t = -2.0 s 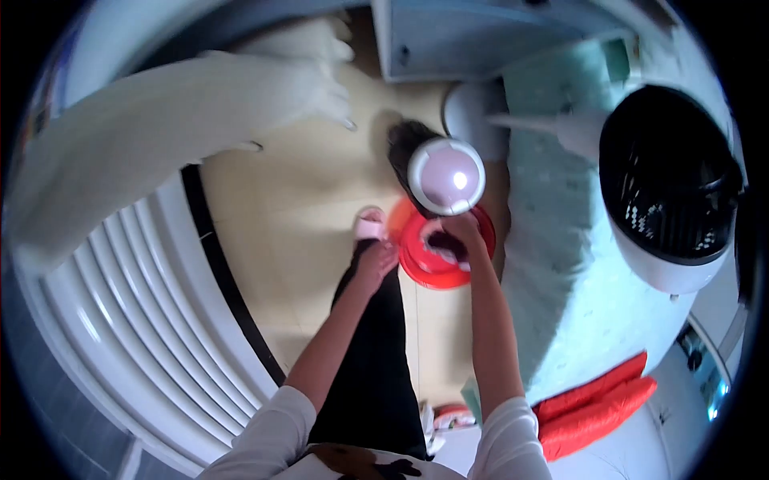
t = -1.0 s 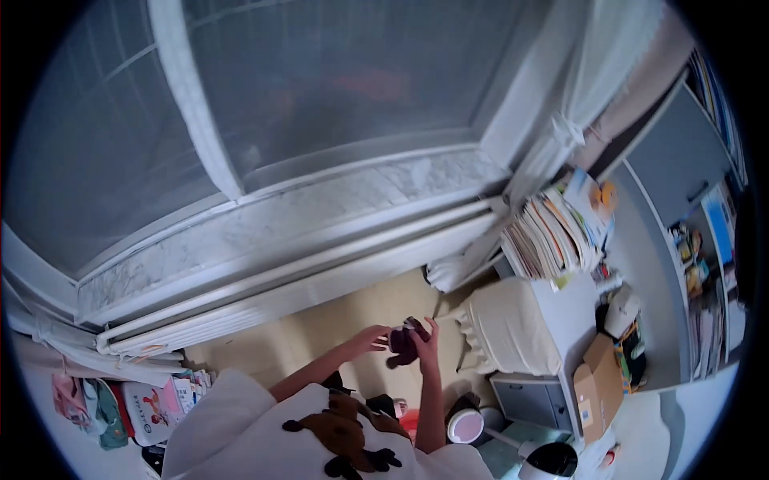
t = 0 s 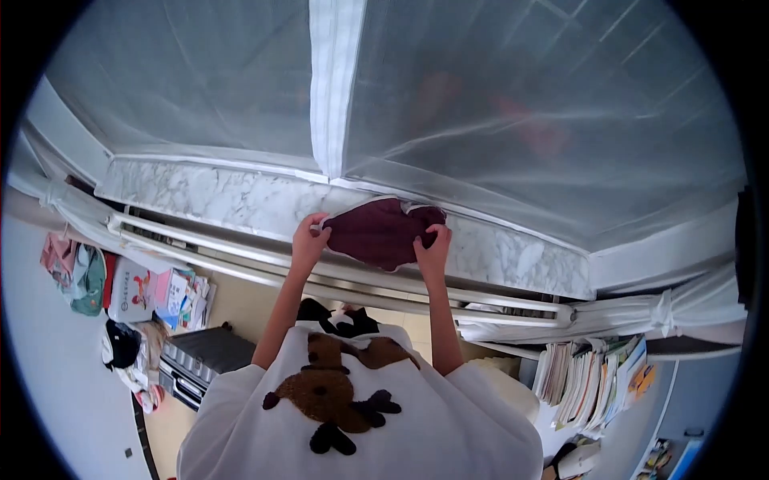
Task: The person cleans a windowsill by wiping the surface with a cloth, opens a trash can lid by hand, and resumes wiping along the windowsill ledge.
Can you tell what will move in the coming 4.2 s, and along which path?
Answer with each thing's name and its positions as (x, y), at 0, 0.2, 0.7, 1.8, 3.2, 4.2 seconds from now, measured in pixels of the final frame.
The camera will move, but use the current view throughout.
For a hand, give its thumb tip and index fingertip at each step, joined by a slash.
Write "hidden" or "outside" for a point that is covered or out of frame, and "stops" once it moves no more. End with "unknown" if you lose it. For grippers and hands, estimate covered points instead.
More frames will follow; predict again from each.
maroon cleaning cloth: (380, 233) (375, 235) (374, 232) (375, 232) (364, 229) (363, 230)
left hand: (329, 230)/(326, 216) (322, 229)/(318, 218) (333, 204)/(334, 190) (367, 223)/(363, 197) (346, 211)/(332, 191) (337, 209)/(325, 186)
right hand: (416, 238)/(428, 230) (420, 228)/(429, 215) (393, 236)/(397, 216) (389, 222)/(394, 202) (377, 226)/(381, 205) (376, 227)/(381, 206)

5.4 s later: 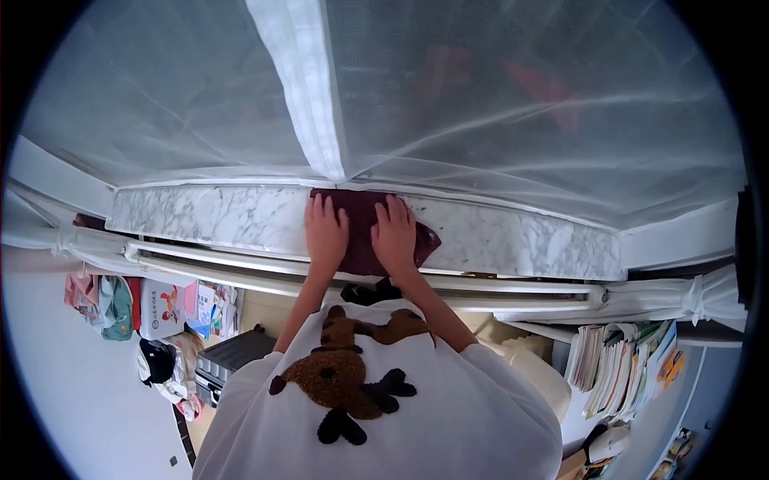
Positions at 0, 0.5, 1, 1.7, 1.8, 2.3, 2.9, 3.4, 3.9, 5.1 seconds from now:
maroon cleaning cloth: (367, 232) (369, 232) (315, 225) (252, 222) (252, 222) (220, 219) (208, 219) (175, 217) (148, 215) (133, 215)
left hand: (343, 213)/(328, 198) (355, 216)/(333, 195) (301, 210)/(279, 191) (245, 213)/(234, 191) (245, 214)/(233, 191) (213, 207)/(199, 190) (200, 207)/(189, 190) (169, 206)/(160, 191) (143, 203)/(135, 192) (127, 209)/(118, 201)
right hand: (377, 226)/(379, 205) (377, 223)/(383, 203) (320, 217)/(327, 198) (264, 213)/(272, 195) (263, 215)/(270, 196) (227, 214)/(230, 194) (214, 211)/(217, 194) (178, 209)/(182, 194) (147, 205)/(151, 193) (127, 212)/(128, 203)

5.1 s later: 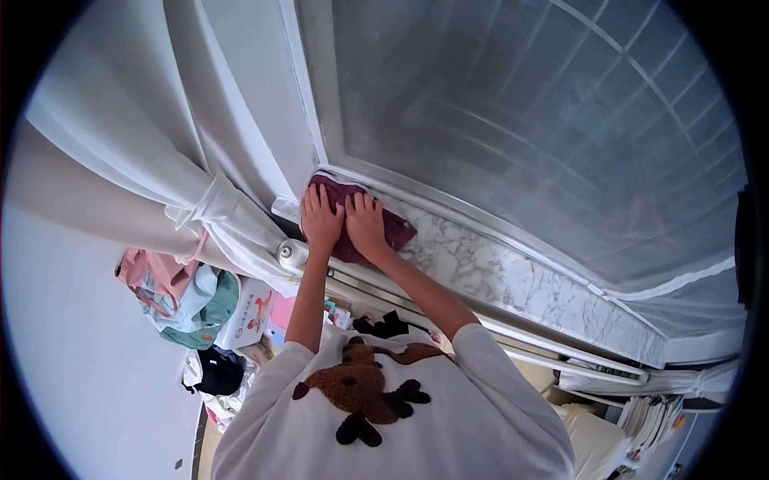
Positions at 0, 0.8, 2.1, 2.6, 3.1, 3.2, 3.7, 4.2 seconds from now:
maroon cleaning cloth: (353, 220) (379, 231) (357, 218) (361, 221) (369, 224) (369, 224) (369, 224) (362, 223)
left hand: (337, 203)/(321, 184) (366, 211)/(352, 186) (345, 196)/(329, 177) (347, 197)/(334, 179) (355, 203)/(344, 182) (355, 202)/(343, 181) (355, 202)/(341, 180) (348, 197)/(332, 176)
right hand: (348, 212)/(351, 198) (384, 230)/(392, 210) (354, 211)/(360, 191) (364, 218)/(368, 198) (378, 225)/(387, 204) (377, 225)/(386, 205) (374, 228)/(380, 206) (366, 228)/(372, 206)

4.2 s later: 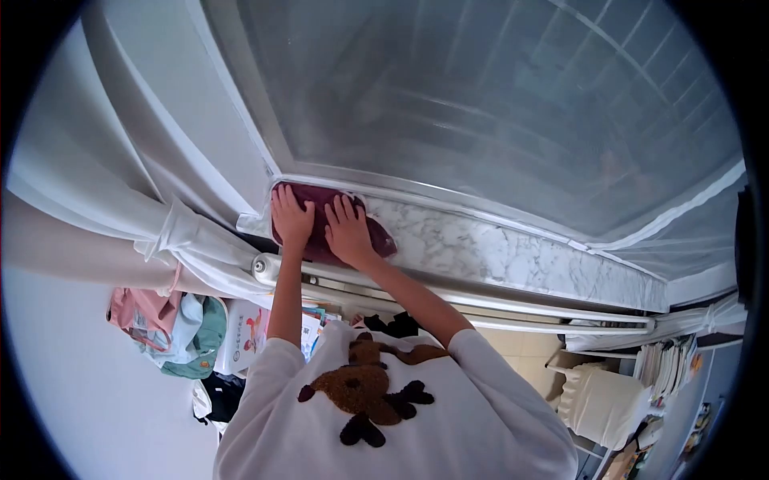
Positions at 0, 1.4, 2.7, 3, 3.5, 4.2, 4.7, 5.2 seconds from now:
maroon cleaning cloth: (324, 224) (308, 237) (322, 227) (324, 237) (327, 229) (318, 229) (314, 242) (317, 247)
left hand: (306, 202)/(287, 185) (279, 232)/(260, 221) (304, 202)/(280, 191) (306, 221)/(280, 211) (316, 211)/(298, 192) (302, 200)/(277, 191) (294, 228)/(267, 220) (297, 236)/(269, 232)
right hand: (327, 228)/(329, 205) (310, 251)/(298, 233) (321, 231)/(320, 208) (330, 245)/(323, 224) (334, 243)/(332, 222) (331, 235)/(324, 215) (331, 255)/(319, 237) (336, 261)/(322, 245)

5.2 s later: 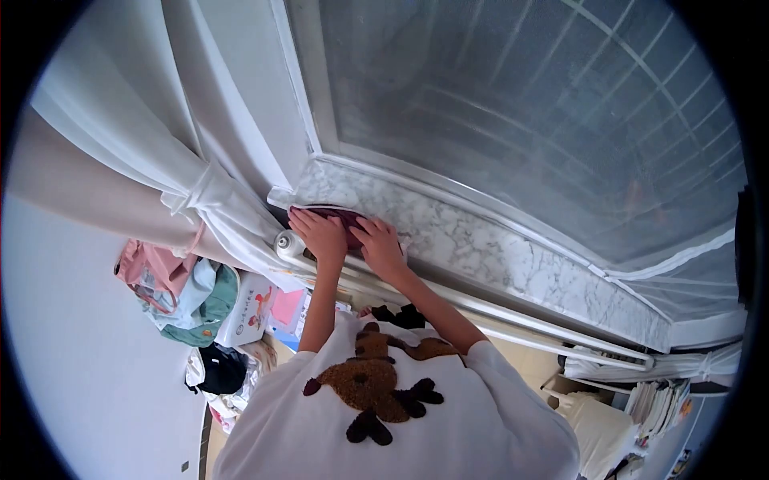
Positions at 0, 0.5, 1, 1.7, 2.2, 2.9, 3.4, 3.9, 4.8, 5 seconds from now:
maroon cleaning cloth: (347, 230) (372, 230) (361, 213) (364, 213) (363, 214) (364, 211) (401, 223) (460, 244) (526, 272) (527, 274)
left hand: (328, 217)/(301, 208) (361, 220)/(334, 202) (353, 187)/(336, 167) (355, 189)/(342, 168) (353, 187)/(338, 167) (353, 189)/(344, 170) (391, 203)/(384, 185) (452, 225)/(446, 204) (526, 263)/(527, 241) (523, 265)/(527, 241)
right hand: (365, 248)/(353, 229) (392, 249)/(382, 231) (372, 221)/(376, 198) (379, 212)/(383, 191) (377, 209)/(382, 184) (379, 211)/(388, 190) (425, 223)/(433, 207) (487, 246)/(490, 233) (551, 273)/(560, 259) (553, 273)/(562, 262)

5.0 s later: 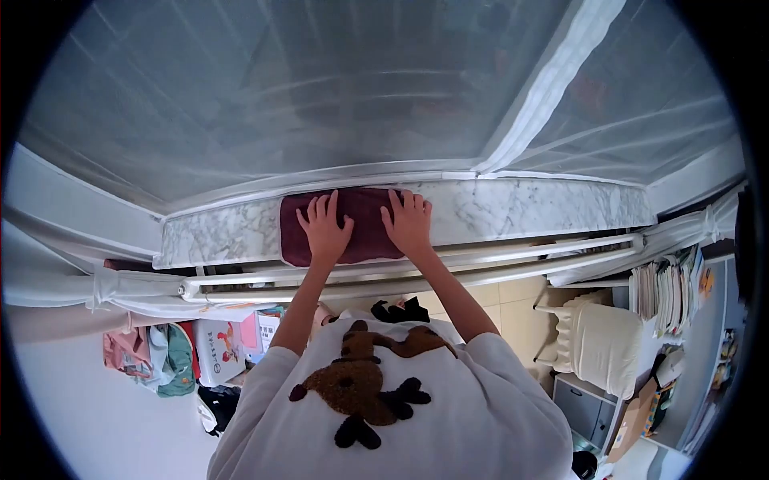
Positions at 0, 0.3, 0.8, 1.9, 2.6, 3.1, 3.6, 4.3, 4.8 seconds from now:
maroon cleaning cloth: (350, 226) (348, 225) (351, 226) (350, 225) (350, 224) (351, 225) (362, 225) (363, 224) (393, 220)
left hand: (346, 218)/(334, 193) (345, 218)/(336, 195) (345, 219)/(334, 197) (346, 219)/(336, 199) (346, 219)/(336, 198) (348, 221)/(344, 197) (364, 218)/(361, 192) (335, 212)/(325, 195) (378, 211)/(364, 190)
right hand: (384, 209)/(393, 191) (391, 197)/(399, 187) (396, 209)/(403, 189) (404, 209)/(409, 187) (401, 210)/(408, 189) (400, 210)/(408, 186) (417, 207)/(423, 186) (392, 212)/(401, 190) (430, 208)/(439, 188)

